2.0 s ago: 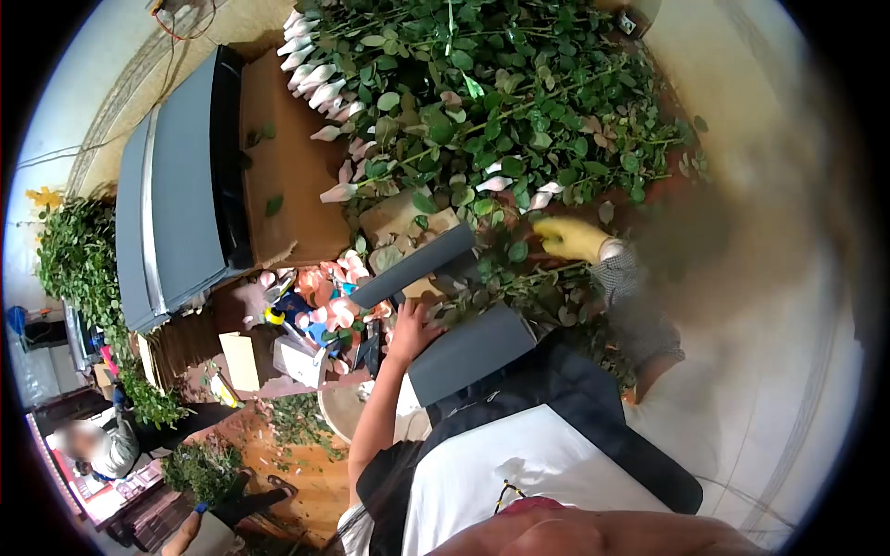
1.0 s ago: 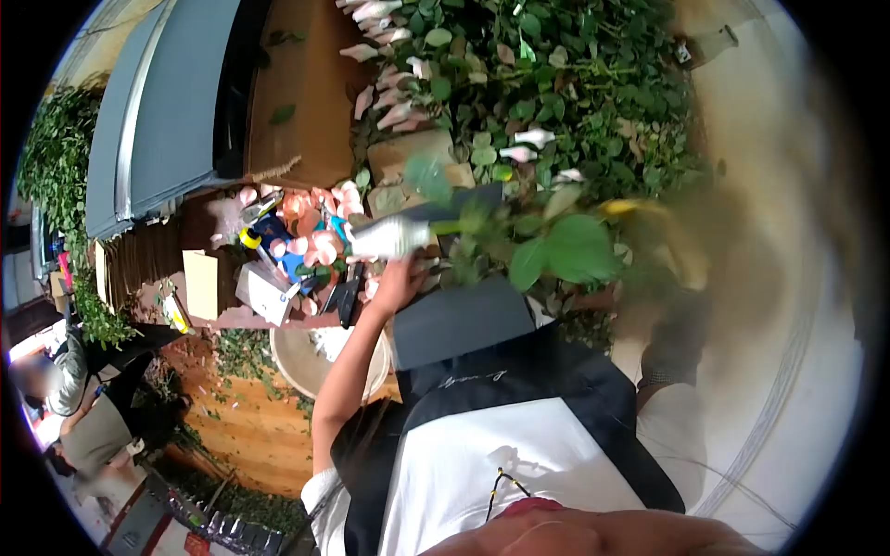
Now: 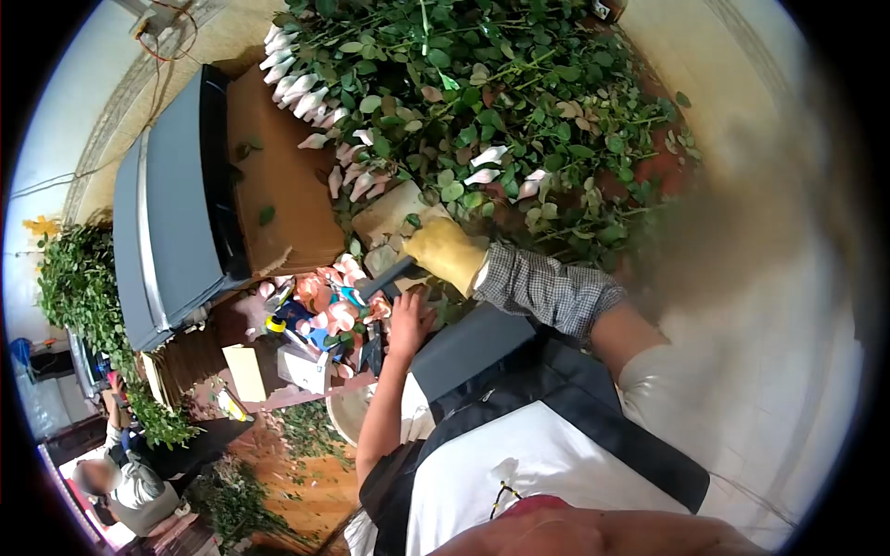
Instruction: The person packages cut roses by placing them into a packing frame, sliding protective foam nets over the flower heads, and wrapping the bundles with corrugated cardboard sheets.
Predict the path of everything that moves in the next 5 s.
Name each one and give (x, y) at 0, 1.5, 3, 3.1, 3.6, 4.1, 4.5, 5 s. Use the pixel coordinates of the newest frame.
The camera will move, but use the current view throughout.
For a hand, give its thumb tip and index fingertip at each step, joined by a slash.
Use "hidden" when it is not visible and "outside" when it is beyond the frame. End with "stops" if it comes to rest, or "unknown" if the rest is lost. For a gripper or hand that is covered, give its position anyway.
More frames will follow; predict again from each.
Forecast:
long-stemmed rose with white net: hidden hidden (442, 100) (477, 106) (489, 261) (499, 261) hidden hidden
long-stemmed rose with white net: hidden hidden hidden hidden hidden hidden (443, 103) (443, 22)
right hand: (423, 261)/(422, 255) (445, 42)/(433, 33) (502, 71)/(482, 69) (539, 91)/(527, 85) (509, 260)/(505, 255) (510, 248)/(499, 233) (465, 108)/(459, 99) (517, 26)/(508, 15)

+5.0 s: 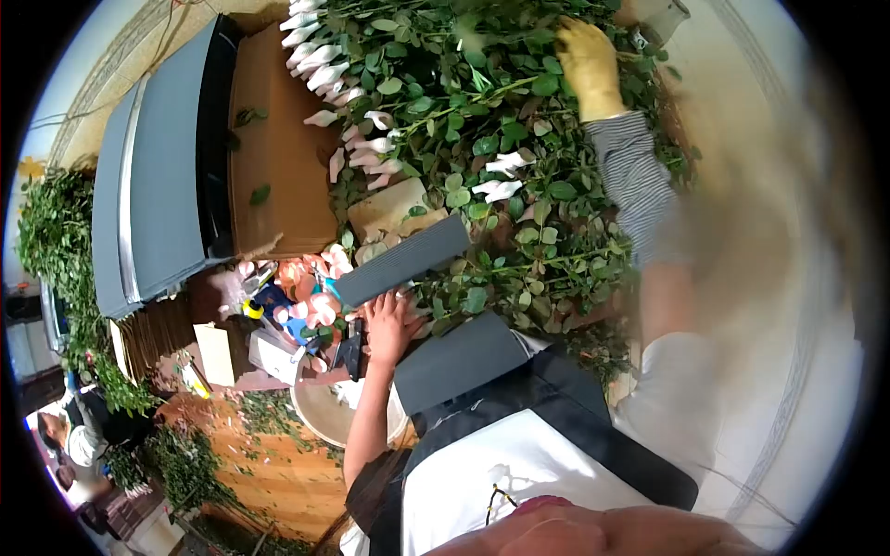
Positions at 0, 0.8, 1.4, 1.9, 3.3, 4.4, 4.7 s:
long-stemmed rose with white net: (494, 22) (493, 281) hidden hidden hidden hidden hidden
long-stemmed rose with white net: hidden hidden hidden (500, 121) (522, 46) (495, 259) (501, 268)
right hand: (570, 46)/(564, 33) (527, 269)/(522, 263) (641, 177)/(639, 159) (540, 132)/(541, 116) (627, 60)/(632, 51) (605, 246)/(595, 239) (598, 262)/(588, 244)

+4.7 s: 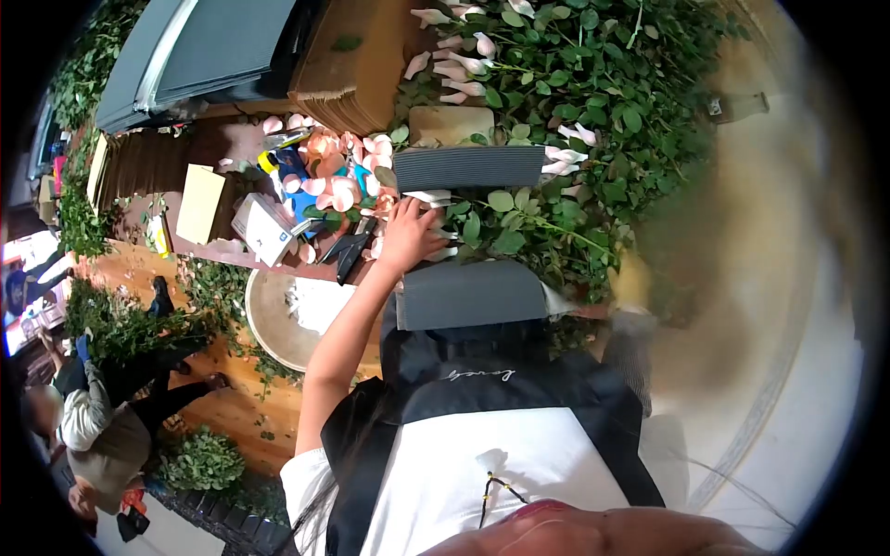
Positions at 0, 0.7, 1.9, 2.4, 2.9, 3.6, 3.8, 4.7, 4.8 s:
long-stemmed rose with white net: (528, 229) (494, 206) hidden hidden hidden hidden hidden hidden hidden
white foam net sleeves: hidden (431, 240) (402, 241) (424, 218) (426, 215) (429, 210) (420, 207) (300, 323) hidden
left hand: (442, 241)/(438, 211) (396, 241)/(394, 238) (398, 236)/(400, 240) (423, 221)/(411, 222) (430, 207)/(428, 208) (423, 213)/(413, 215) (428, 205)/(426, 210) (295, 323)/(297, 326) (297, 316)/(300, 318)
right hand: (619, 261)/(617, 242) (507, 255)/(486, 219) (467, 237)/(469, 232) (464, 210)/(464, 202) (465, 203)/(471, 197) (468, 203)/(469, 193) (476, 201)/(478, 195) (551, 279)/(565, 251) (573, 304)/(588, 285)

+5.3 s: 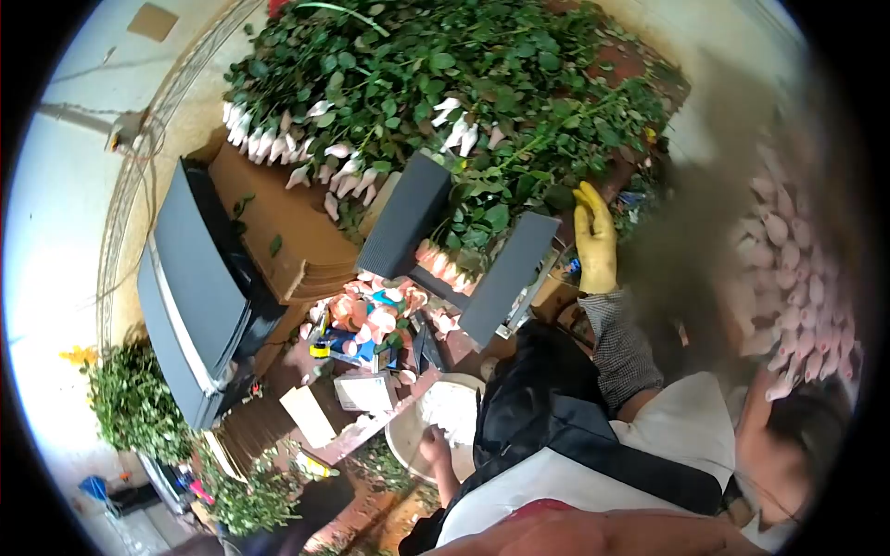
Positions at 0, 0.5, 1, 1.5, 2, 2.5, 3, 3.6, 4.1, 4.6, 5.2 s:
large bunch of netted pink roses: hidden hidden hidden (344, 74) (344, 74) (344, 74) (337, 60) (334, 49) (328, 52) (315, 55) (303, 73)
left hand: (435, 426)/(437, 424) (431, 429)/(434, 426) (462, 451)/(462, 444) (479, 459)/(477, 451) (434, 433)/(433, 424) (340, 348)/(343, 337) (325, 316)/(327, 308) (286, 150)/(271, 168) (287, 161)/(279, 169) (292, 167)/(280, 173) (278, 136)/(261, 160)
right hand: (578, 209)/(585, 186) (545, 379)/(547, 359) (547, 414)/(542, 400) (568, 412)/(565, 399) (509, 424)/(493, 399) (311, 177)/(304, 135) (309, 110)/(314, 83) (338, 16)/(349, 6) (331, 10)/(344, 14) (328, 9)/(339, 3) (302, 25)/(302, 9)

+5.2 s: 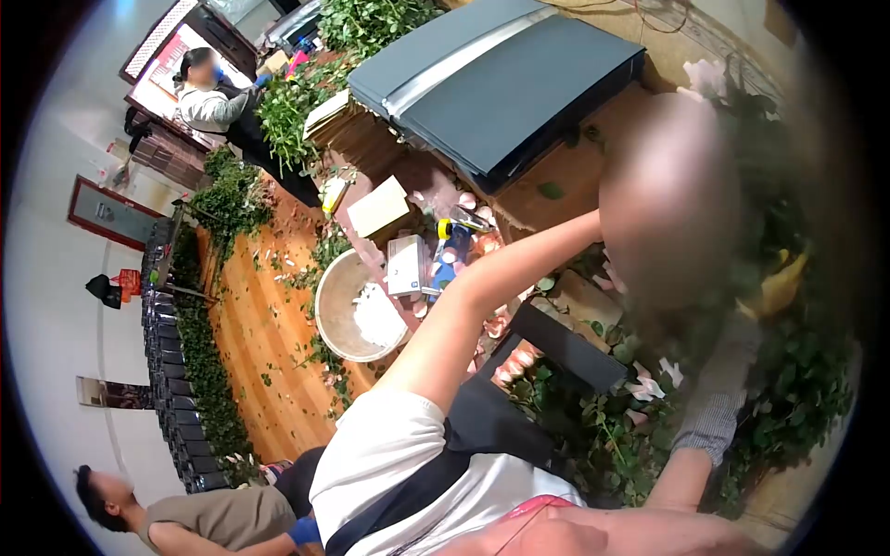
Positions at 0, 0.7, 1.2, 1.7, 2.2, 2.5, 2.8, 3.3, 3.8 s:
large bunch of netted pink roses: (737, 236) (756, 221) (754, 259) (765, 261) (768, 274) (767, 241) (755, 245) (754, 265) (748, 254)
left hand: (672, 206)/(648, 172) (728, 171)/(728, 130) (700, 197)/(719, 183) (690, 206)/(713, 193) (683, 217)/(705, 204) (699, 203)/(718, 194) (697, 208)/(716, 198) (678, 226)/(699, 207) (547, 265)/(564, 247)
right hand: (786, 244)/(803, 243) (821, 203)/(832, 209) (819, 222)/(831, 226) (692, 360)/(708, 348) (795, 287)/(818, 292) (801, 252)/(820, 254) (803, 248)/(821, 248) (793, 283)/(812, 274) (781, 347)/(802, 334)

